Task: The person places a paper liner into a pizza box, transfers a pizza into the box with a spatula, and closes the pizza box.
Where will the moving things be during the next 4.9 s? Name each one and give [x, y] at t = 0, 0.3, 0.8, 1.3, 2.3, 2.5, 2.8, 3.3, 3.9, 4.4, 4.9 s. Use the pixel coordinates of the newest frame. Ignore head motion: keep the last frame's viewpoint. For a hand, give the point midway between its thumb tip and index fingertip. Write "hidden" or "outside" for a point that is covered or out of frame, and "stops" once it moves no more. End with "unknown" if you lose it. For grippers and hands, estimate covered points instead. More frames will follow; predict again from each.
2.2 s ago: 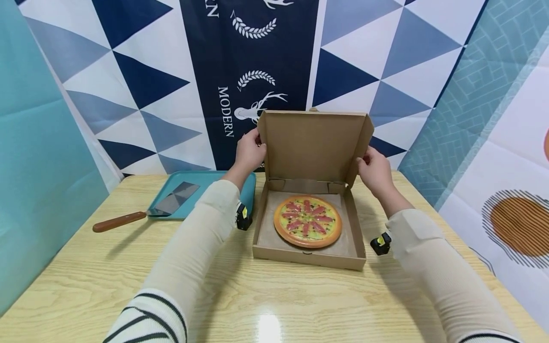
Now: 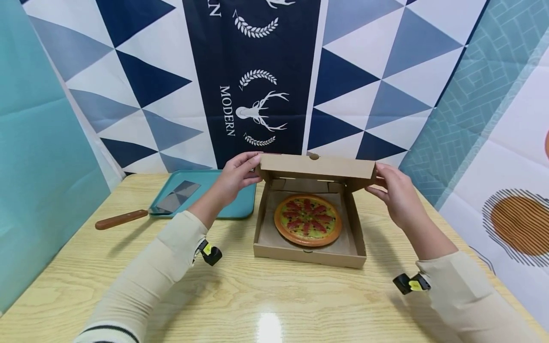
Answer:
left hand: [268, 157] [272, 164] [272, 167] [272, 170] [273, 192] [272, 198] [272, 208] [272, 218] [284, 204] [287, 214] [287, 219]
right hand: [380, 164] [376, 168] [375, 171] [371, 173] [366, 199] [365, 205] [364, 215] [360, 223] [348, 211] [343, 220] [343, 224]

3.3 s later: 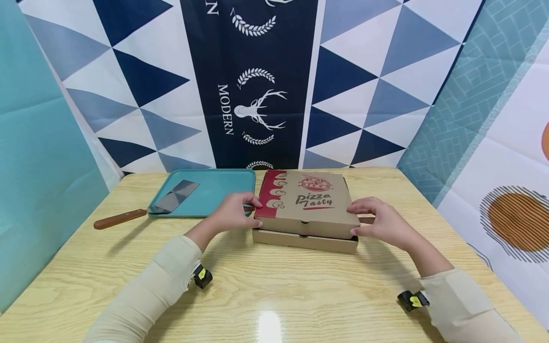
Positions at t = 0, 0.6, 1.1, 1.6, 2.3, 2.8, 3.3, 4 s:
left hand: [271, 216] [283, 203] [286, 213] [286, 218] [286, 222] [290, 220] [292, 216] unknown
right hand: [359, 221] [346, 209] [341, 219] [341, 222] [340, 227] [341, 221] [342, 213] unknown

